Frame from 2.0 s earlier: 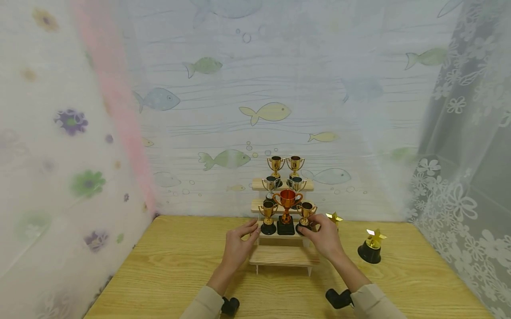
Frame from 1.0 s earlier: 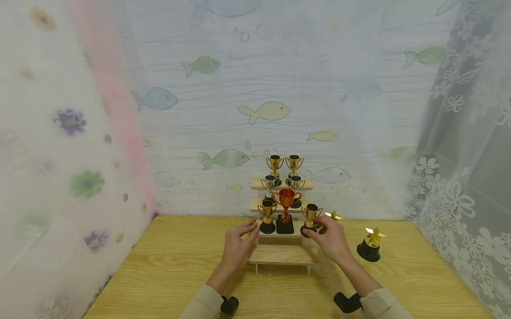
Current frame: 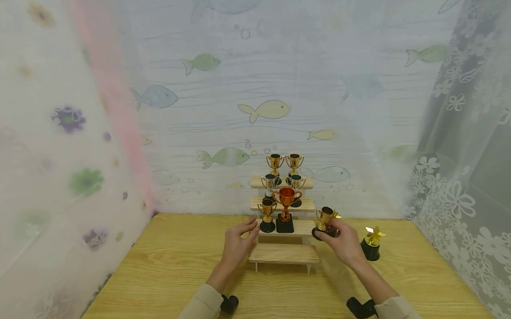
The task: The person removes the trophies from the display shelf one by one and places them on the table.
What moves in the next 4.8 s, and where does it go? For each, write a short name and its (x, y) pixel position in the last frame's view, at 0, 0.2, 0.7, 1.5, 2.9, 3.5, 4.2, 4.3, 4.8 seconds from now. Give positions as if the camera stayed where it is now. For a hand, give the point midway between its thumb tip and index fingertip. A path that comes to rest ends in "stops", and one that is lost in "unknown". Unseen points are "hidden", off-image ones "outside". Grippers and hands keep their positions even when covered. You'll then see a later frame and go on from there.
small gold cup trophy: (324, 222) (328, 222) (332, 225) (333, 230) (328, 238) stops
right hand: (316, 229) (319, 230) (324, 232) (326, 238) (322, 244) (328, 244) (332, 246) (332, 245) (320, 236)

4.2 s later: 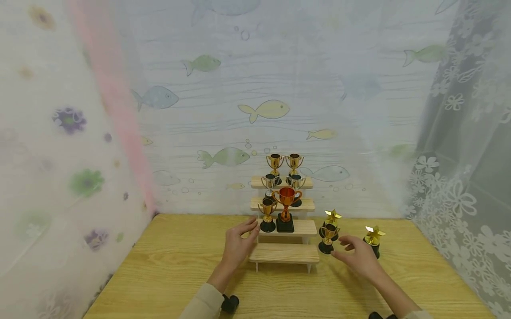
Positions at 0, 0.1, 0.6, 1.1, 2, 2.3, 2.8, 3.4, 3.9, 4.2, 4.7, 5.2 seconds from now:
large red cup trophy: (286, 210) (286, 210) (286, 210) (286, 210) (286, 210) (286, 210) (286, 209) (287, 209) (291, 210) (295, 212) (298, 215) (302, 218)
right hand: (332, 245) (332, 244) (320, 235) (303, 227) (284, 221) (281, 219) (279, 218) (280, 219) (284, 221) (288, 223) (291, 226) (294, 230)

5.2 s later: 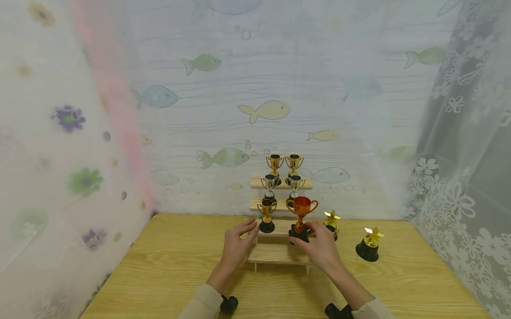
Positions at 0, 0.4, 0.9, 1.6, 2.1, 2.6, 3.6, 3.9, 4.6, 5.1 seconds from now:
large red cup trophy: (301, 219) (306, 222) (314, 226) (327, 233) (337, 238) (343, 241) (350, 247) stops
right hand: (293, 230) (298, 233) (307, 236) (319, 243) (329, 249) (335, 252) (342, 256) (344, 256) (346, 256) (348, 259)

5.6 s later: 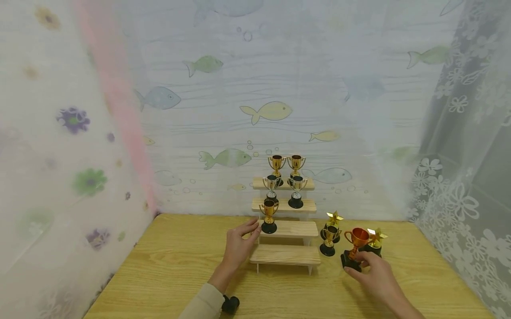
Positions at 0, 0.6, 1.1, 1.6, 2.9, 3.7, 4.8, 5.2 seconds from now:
right hand: (345, 263) (324, 253) (306, 244) (293, 236) (273, 226) (265, 222) (265, 224) (270, 226)

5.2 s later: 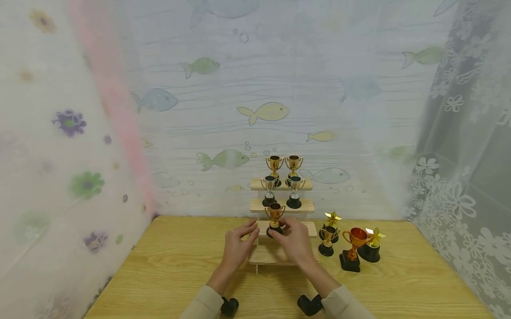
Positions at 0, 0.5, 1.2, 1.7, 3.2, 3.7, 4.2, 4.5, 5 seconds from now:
small gold cup trophy: (275, 220) (284, 222) (296, 226) (305, 229) (330, 249) (336, 255) (336, 262) stops
right hand: (269, 227) (278, 229) (290, 234) (299, 237) (324, 257) (329, 264) (330, 269) stops

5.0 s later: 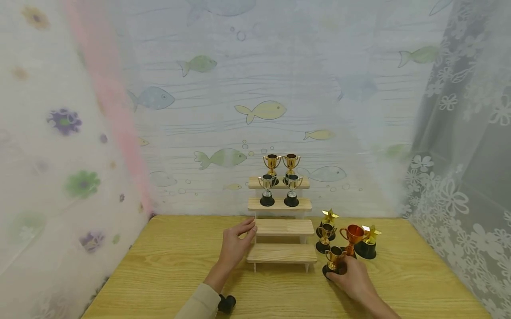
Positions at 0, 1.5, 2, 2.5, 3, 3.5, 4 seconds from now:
right hand: (327, 270) (323, 248) (309, 238) (294, 218) (291, 202) (289, 198) (289, 198)

